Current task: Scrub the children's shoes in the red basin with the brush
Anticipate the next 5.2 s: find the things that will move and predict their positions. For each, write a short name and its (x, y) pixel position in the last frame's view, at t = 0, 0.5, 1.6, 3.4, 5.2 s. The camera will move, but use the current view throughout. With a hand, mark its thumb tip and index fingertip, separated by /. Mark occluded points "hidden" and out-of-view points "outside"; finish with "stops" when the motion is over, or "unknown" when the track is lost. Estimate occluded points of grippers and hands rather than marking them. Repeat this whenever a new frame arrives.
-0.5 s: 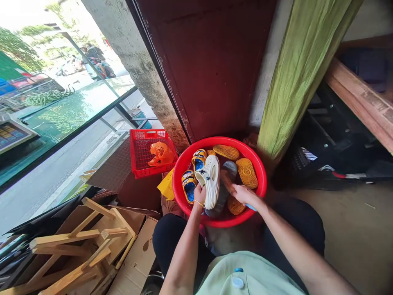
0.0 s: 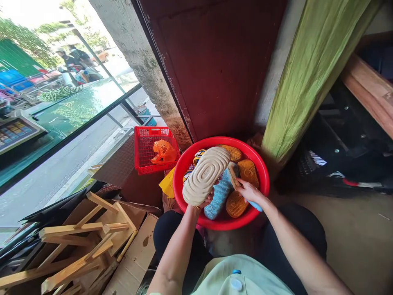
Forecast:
white clog: hidden hidden (213, 177) (212, 178) (220, 191)
scrub brush with blue handle: (240, 186) (240, 184) (238, 189) (236, 188) (230, 189)
right hand: (236, 188)/(235, 179) (237, 187)/(235, 178) (241, 193)/(237, 180) (282, 163)/(284, 152) (235, 202)/(228, 190)

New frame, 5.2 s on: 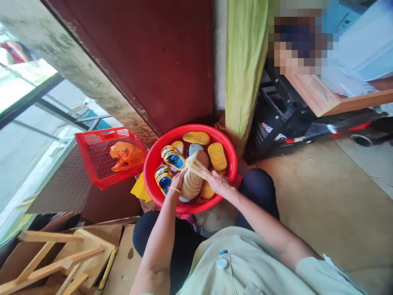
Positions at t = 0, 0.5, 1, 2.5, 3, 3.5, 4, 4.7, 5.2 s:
white clog: (194, 176) (188, 178) (174, 157) (171, 166) stops
scrub brush with blue handle: (203, 171) (204, 171) hidden (207, 161) (206, 162) (210, 167) (207, 157) (199, 175) (217, 160)
yellow slipper with teal insole: (217, 156) (217, 156) (217, 156) (195, 165) (194, 172) (197, 171) (190, 164) (181, 158) (188, 163)
left hand: (188, 171)/(189, 174) (189, 184)/(183, 174) (165, 173)/(170, 163) (195, 168)/(187, 159) (191, 174)/(191, 164) (195, 178)/(194, 170) (184, 169)/(183, 164) (175, 165)/(177, 162) (182, 168)/(179, 163)
right hand: (211, 182)/(202, 173) (207, 176)/(203, 168) unknown

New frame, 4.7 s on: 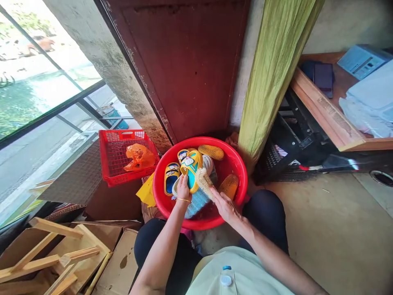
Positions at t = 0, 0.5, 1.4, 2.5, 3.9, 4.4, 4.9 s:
scrub brush with blue handle: (210, 189) (229, 177) (239, 179) (242, 181) (218, 173) (216, 169) (219, 171)
yellow slipper with teal insole: (192, 169) (199, 174) (179, 166) stops
yellow child's clog: (211, 152) (211, 152) (218, 151) (212, 157) (191, 175) (197, 172) (190, 169)
left hand: (186, 175)/(187, 171) (193, 179)/(190, 173) (219, 160)/(221, 152) (205, 166)/(207, 155) (184, 165)/(189, 166) (188, 165)/(200, 166) (183, 165)/(189, 162)
right hand: (216, 198)/(210, 188) (230, 182)/(229, 172) (234, 177)/(233, 175) (235, 181)/(235, 178) (217, 179)/(219, 167) (207, 167)/(210, 169) (214, 174)/(215, 164)

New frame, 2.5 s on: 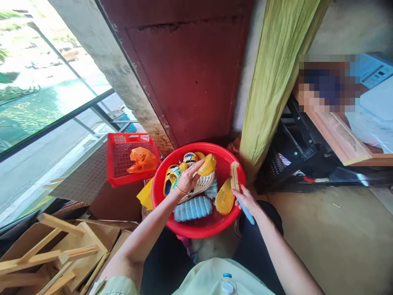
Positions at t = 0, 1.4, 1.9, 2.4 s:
scrub brush with blue handle: (239, 191) (215, 182) (213, 178) (216, 179)
yellow child's clog: (206, 166) (187, 183) (193, 180) (187, 177)
left hand: (201, 174)/(204, 163) (181, 172)/(187, 173) (184, 172)/(197, 173) (181, 172)/(188, 169)
right hand: (232, 191)/(233, 187) (213, 188)/(217, 175) (203, 175)/(207, 176) (210, 183)/(212, 172)

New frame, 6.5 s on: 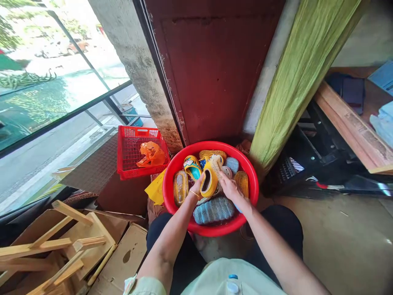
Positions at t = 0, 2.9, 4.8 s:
scrub brush with blue handle: (221, 174) hidden (218, 195)
yellow child's clog: (209, 179) (204, 181) (199, 177)
left hand: (205, 172)/(211, 173) (204, 175)/(201, 174) (202, 177)/(199, 170)

